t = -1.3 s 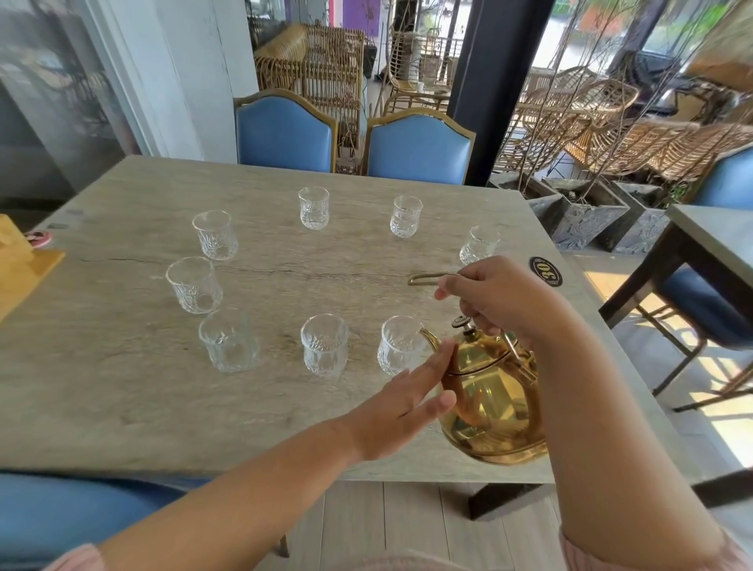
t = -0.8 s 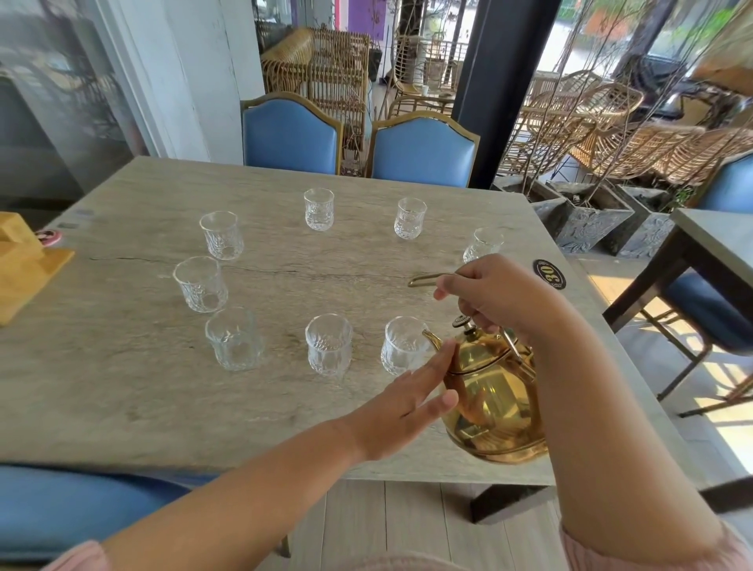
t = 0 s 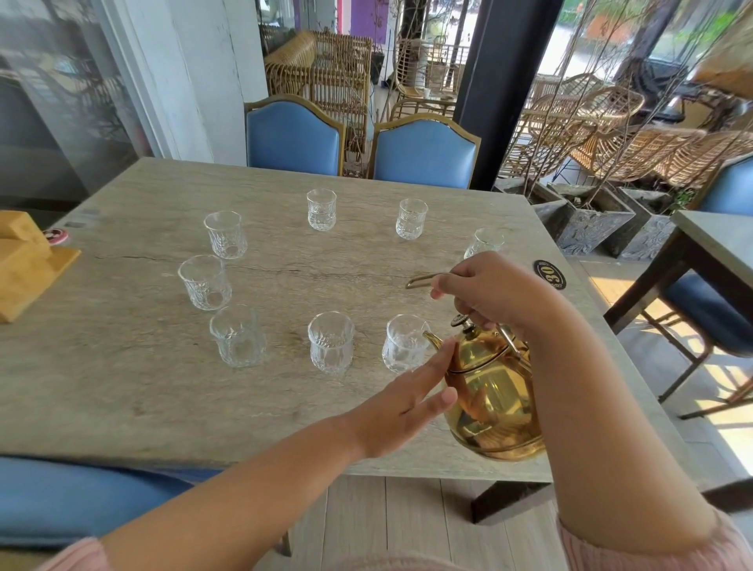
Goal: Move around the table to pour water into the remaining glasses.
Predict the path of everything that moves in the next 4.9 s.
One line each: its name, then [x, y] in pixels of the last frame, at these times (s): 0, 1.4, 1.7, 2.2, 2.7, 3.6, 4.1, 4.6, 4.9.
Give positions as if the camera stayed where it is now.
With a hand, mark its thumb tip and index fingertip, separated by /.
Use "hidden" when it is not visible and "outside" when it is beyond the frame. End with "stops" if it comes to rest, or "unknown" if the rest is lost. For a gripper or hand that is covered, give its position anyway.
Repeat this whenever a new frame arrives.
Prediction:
gold metal kettle: [494, 392] [483, 413] [476, 432] [471, 467] [467, 478] [346, 406] [357, 380] [366, 367] [363, 369]
left hand: [464, 386]/[464, 334] [459, 397]/[456, 344] [450, 411]/[454, 353] [440, 459]/[438, 385] [437, 475]/[425, 397] [317, 406]/[343, 344] [331, 383]/[339, 327] [325, 369]/[354, 321] [321, 370]/[353, 322]
right hand: [435, 281]/[433, 301] [469, 297]/[467, 319] [482, 313]/[493, 342] [463, 345]/[487, 371] [442, 358]/[485, 389] [336, 283]/[340, 290] [322, 268]/[342, 283] [313, 262]/[339, 278] [311, 264]/[337, 280]

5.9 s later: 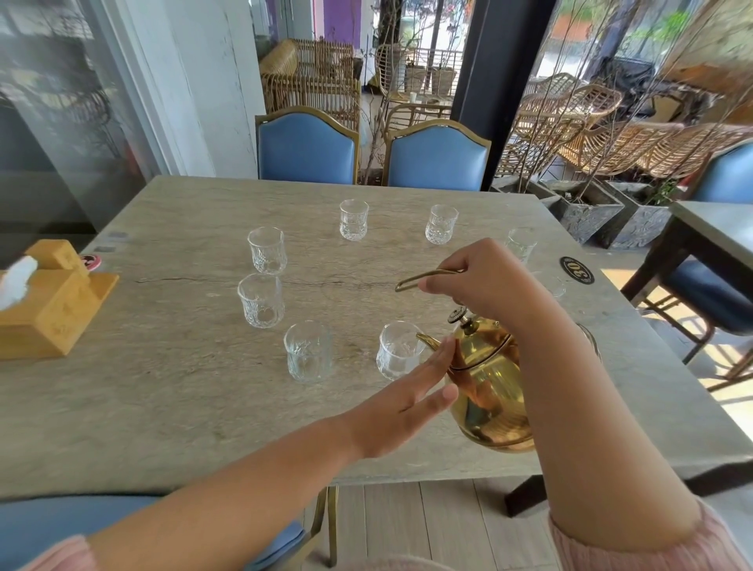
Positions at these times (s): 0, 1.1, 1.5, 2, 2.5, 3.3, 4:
gold metal kettle: [493, 380] [492, 377] [481, 388] [459, 423] [452, 441] [349, 428] [329, 389]
left hand: [465, 385]/[463, 334] [462, 382]/[459, 331] [452, 385]/[452, 335] [440, 408]/[446, 353] [432, 426]/[432, 359] [313, 437]/[337, 357] [287, 393]/[313, 330]
right hand: [415, 281]/[439, 290] [416, 277]/[438, 286] [419, 277]/[439, 290] [460, 307]/[461, 318] [457, 318]/[453, 333] [318, 300]/[333, 281] [273, 283]/[281, 278]

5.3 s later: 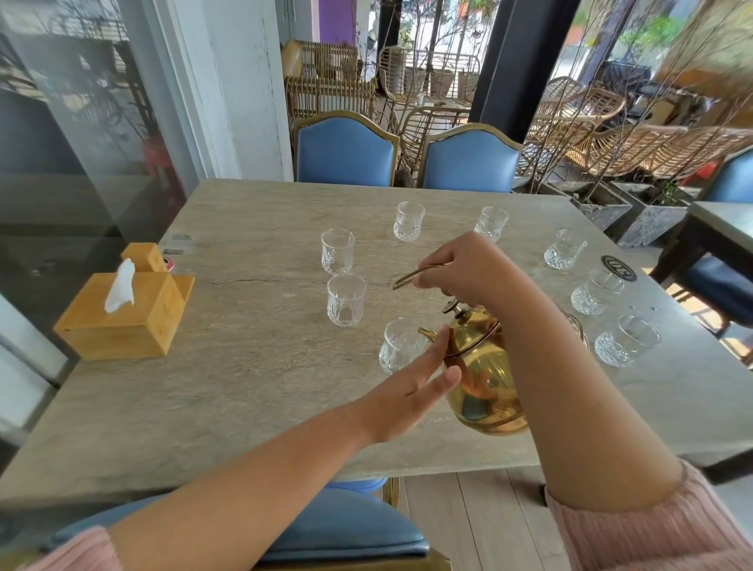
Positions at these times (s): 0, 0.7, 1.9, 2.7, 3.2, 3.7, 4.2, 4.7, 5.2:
gold metal kettle: [492, 369] [492, 369] [486, 400] [586, 345] [513, 263] [470, 248] [447, 244] [440, 241] [440, 238]
left hand: [466, 360]/[452, 319] [463, 360]/[451, 322] [469, 395]/[462, 339] [561, 326]/[538, 292] [496, 267]/[483, 224] [463, 275]/[442, 234] [449, 270]/[418, 236] [441, 262]/[402, 234] [442, 261]/[403, 231]
right hand: [414, 277]/[414, 272] [414, 280]/[414, 276] [451, 292]/[453, 273] [564, 239]/[582, 259] [499, 158]/[506, 185] [419, 185]/[429, 203] [374, 208]/[385, 225] [359, 212]/[372, 228] [354, 216]/[369, 230]

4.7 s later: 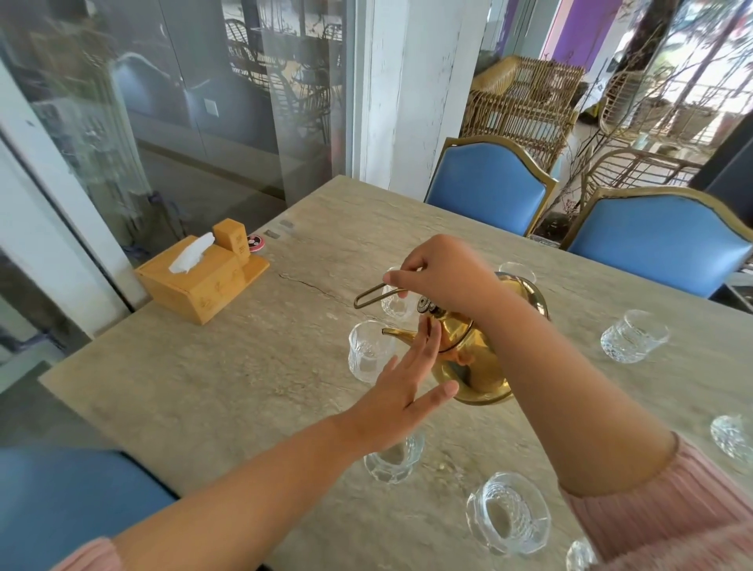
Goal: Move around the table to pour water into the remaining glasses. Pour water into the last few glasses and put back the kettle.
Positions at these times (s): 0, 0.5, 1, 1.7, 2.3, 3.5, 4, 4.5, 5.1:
gold metal kettle: [478, 347] [477, 345] [478, 342] [487, 335] [492, 327] [499, 338] [490, 299] [484, 287] [489, 277]
left hand: [459, 379]/[437, 315] [457, 379]/[435, 313] [459, 380]/[436, 312] [465, 375]/[440, 307] [469, 372]/[444, 303] [480, 356]/[472, 301] [471, 323]/[463, 271] [467, 313]/[454, 264] [475, 301]/[459, 255]
right hand: [383, 270]/[396, 293] [373, 273]/[389, 295] [372, 275]/[389, 296] [373, 271]/[389, 289] [373, 264]/[392, 281] [470, 234]/[468, 256] [438, 215]/[441, 236] [419, 217]/[427, 236] [419, 209]/[431, 230]

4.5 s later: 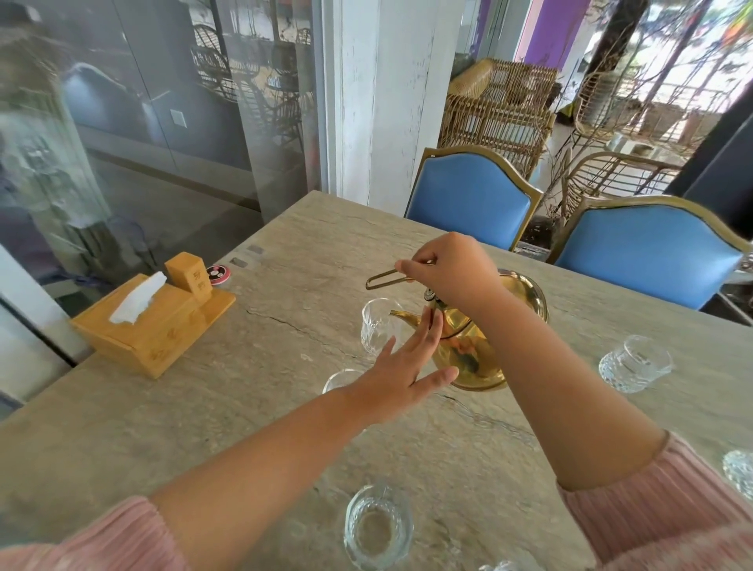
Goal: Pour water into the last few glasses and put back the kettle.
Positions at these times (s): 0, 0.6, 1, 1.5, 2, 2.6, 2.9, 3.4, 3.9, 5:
gold metal kettle: [474, 336] [480, 325] [488, 315] [499, 309] [501, 301] [505, 298] [503, 293] [501, 289] [498, 284] [486, 312]
left hand: [457, 367]/[439, 308] [465, 359]/[444, 297] [470, 348]/[451, 288] [479, 339]/[458, 278] [483, 327]/[460, 268] [492, 323]/[464, 262] [492, 319]/[462, 258] [489, 316]/[459, 256] [487, 310]/[456, 251] [475, 339]/[445, 280]
right hand: [396, 256]/[407, 275] [396, 247]/[412, 268] [400, 236]/[416, 257] [405, 227]/[421, 248] [406, 213]/[420, 235] [407, 206]/[421, 230] [406, 202]/[418, 223] [403, 201]/[415, 222] [400, 198]/[412, 218] [396, 227]/[410, 245]

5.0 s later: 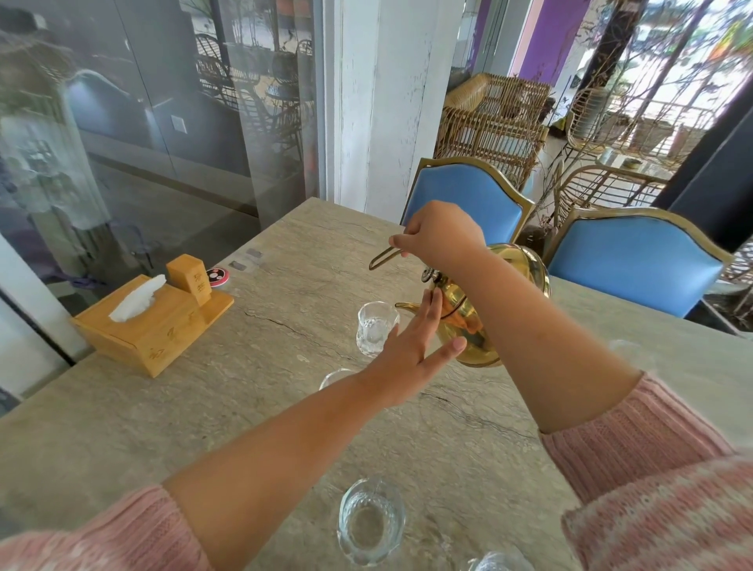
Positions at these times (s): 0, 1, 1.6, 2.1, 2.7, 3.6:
gold metal kettle: [476, 314] [510, 389] [588, 460] [580, 483] [579, 482] [579, 488]
left hand: [466, 339]/[438, 284] [503, 411]/[487, 325] [560, 473]/[578, 395] [571, 491]/[578, 433] [560, 486]/[573, 432] [565, 476]/[570, 423]
right hand: [393, 233]/[406, 251] [504, 283]/[505, 293] [628, 378]/[620, 392] [621, 429]/[611, 443] [626, 424]/[616, 442] [612, 420]/[602, 431]

